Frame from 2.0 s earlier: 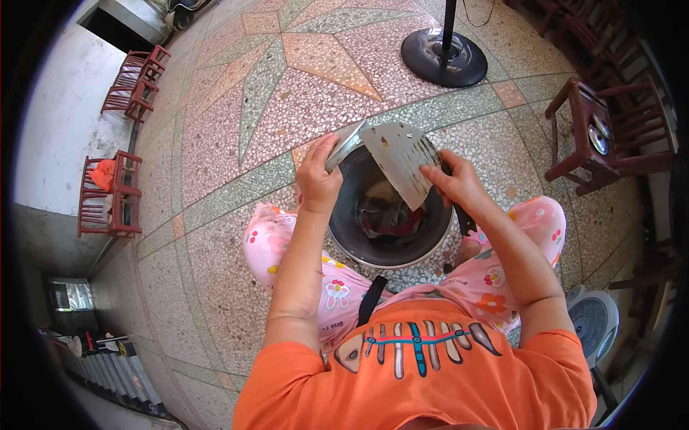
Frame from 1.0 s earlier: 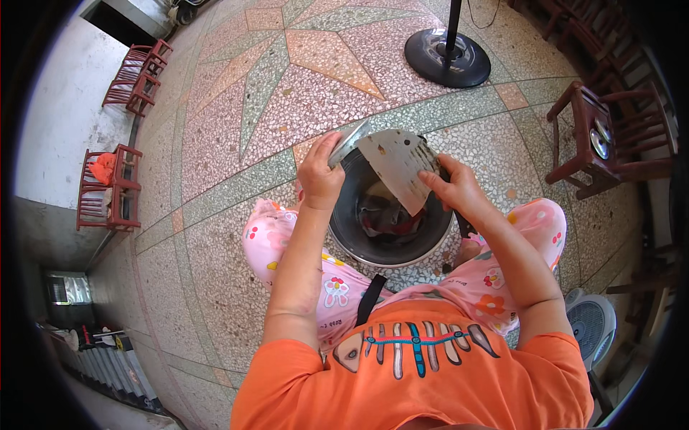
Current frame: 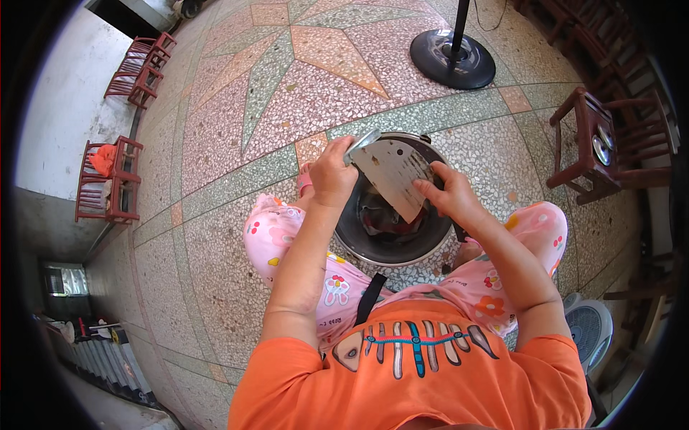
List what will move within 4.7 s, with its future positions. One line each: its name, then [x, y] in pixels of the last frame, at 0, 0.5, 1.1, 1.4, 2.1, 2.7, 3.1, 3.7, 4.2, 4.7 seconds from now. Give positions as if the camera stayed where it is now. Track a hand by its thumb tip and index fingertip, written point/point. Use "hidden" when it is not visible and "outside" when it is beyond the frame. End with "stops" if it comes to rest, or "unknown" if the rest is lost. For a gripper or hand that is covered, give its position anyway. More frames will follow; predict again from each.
steel cleaver with dark handle: [398, 177] [409, 169] [401, 176] [403, 174] [401, 177] [404, 172] [407, 169] [401, 176] stops

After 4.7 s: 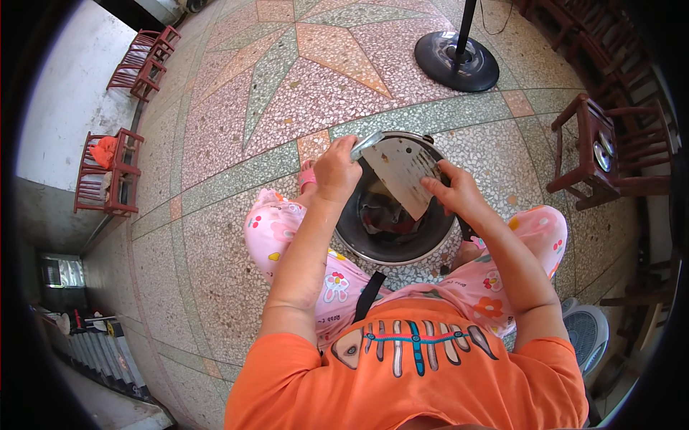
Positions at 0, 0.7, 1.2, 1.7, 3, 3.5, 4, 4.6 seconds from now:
steel cleaver with dark handle: [408, 175] [417, 176] [387, 217] [398, 216] [421, 158] [452, 148] [465, 140] [425, 175]
round metal lid: [365, 144] [350, 139] [336, 139] [348, 142] [387, 192] [406, 167] [361, 153] [359, 158]
left hand: [349, 158]/[354, 138] [334, 151]/[336, 130] [321, 153]/[320, 132] [330, 148]/[329, 127] [380, 171]/[381, 157] [402, 189]/[395, 162] [344, 169]/[346, 143] [338, 175]/[345, 151]
right hand: [425, 180]/[432, 173] [430, 181]/[430, 178] [406, 230]/[411, 226] [411, 223]/[412, 223] [419, 186]/[418, 186] [428, 177]/[427, 174] [467, 165]/[464, 170] [444, 175]/[444, 195]

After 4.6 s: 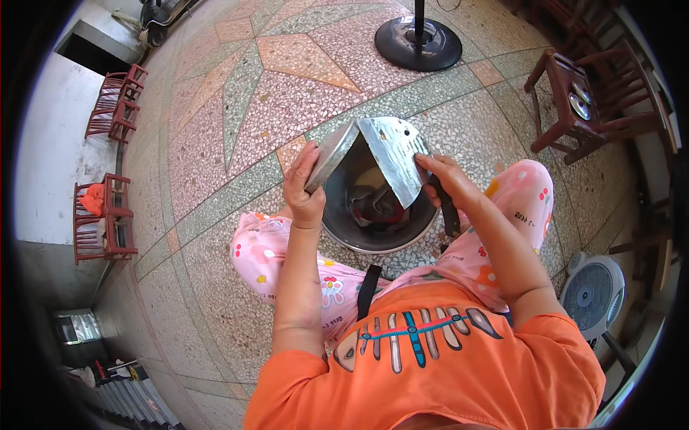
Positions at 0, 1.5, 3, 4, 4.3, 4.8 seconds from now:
steel cleaver with dark handle: [399, 159] [401, 171] [401, 169] [399, 172] [401, 172] [392, 182]
right hand: [419, 155]/[423, 175] [421, 165]/[427, 182] [417, 165]/[421, 183] [418, 166]/[422, 185] [419, 166]/[423, 185] [409, 177]/[413, 191]

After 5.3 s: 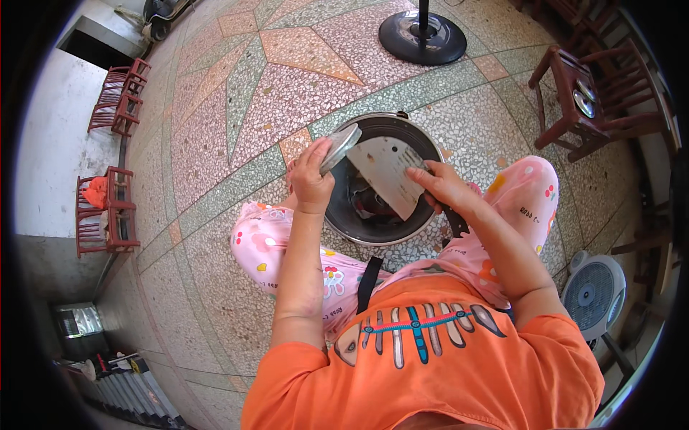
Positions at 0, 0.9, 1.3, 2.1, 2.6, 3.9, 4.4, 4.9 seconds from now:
steel cleaver with dark handle: [392, 175] [404, 164] [407, 156] [400, 169] [389, 187] [393, 182] stops
round metal lid: [340, 148] [341, 149] [341, 147] [343, 149] [354, 156] [350, 166] stops
left hand: [321, 166]/[328, 141] [323, 167]/[332, 142] [321, 166]/[330, 141] [325, 168]/[333, 144] [338, 171]/[345, 150] [343, 174]/[351, 160] stops
right hand: [410, 168]/[413, 178] [417, 162]/[421, 173] [423, 155]/[425, 165] [418, 170]/[424, 174] [406, 188]/[416, 184] [410, 183]/[422, 183] stops

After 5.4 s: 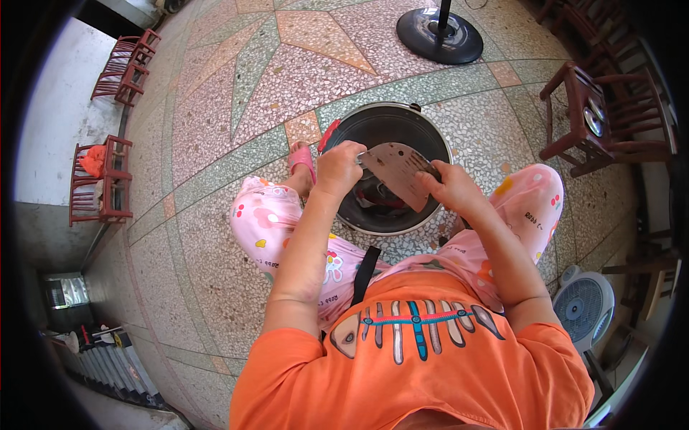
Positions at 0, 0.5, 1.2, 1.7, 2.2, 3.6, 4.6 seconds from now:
steel cleaver with dark handle: [403, 174] [408, 170] [402, 176] [408, 170] [436, 137] [428, 130] [426, 131]
round metal lid: [361, 159] [360, 152] [360, 154] [360, 156] [363, 137] [383, 162] [383, 161]
right hand: [420, 176]/[430, 176] [426, 173]/[435, 173] [420, 176]/[428, 178] [425, 173]/[433, 172] [444, 149]/[443, 154] [433, 147]/[432, 153] [431, 149]/[431, 157]

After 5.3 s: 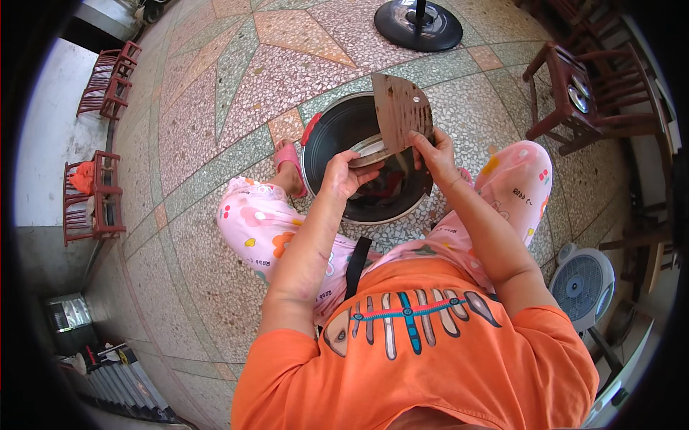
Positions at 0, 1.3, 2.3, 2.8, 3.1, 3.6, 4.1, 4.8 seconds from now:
steel cleaver with dark handle: [405, 117] [408, 120] [419, 123] [432, 126] [438, 120] [442, 107] [399, 142] [390, 161]
round metal lid: [369, 153] [365, 152] [378, 171] [407, 170] [402, 163] [369, 148] [337, 135] [339, 136]
left hand: [357, 154]/[369, 151] [358, 156]/[340, 135] [363, 155]/[365, 139] [405, 186]/[398, 144] [395, 178]/[391, 144] [354, 157]/[358, 139] [323, 145]/[327, 127] [322, 153]/[330, 129]
right hand: [409, 135]/[410, 141] [413, 135]/[413, 140] [424, 133]/[419, 136] [438, 134]/[433, 138] [444, 128]/[440, 133] [446, 121]/[440, 127] [420, 144]/[414, 153] [405, 161]/[403, 168]

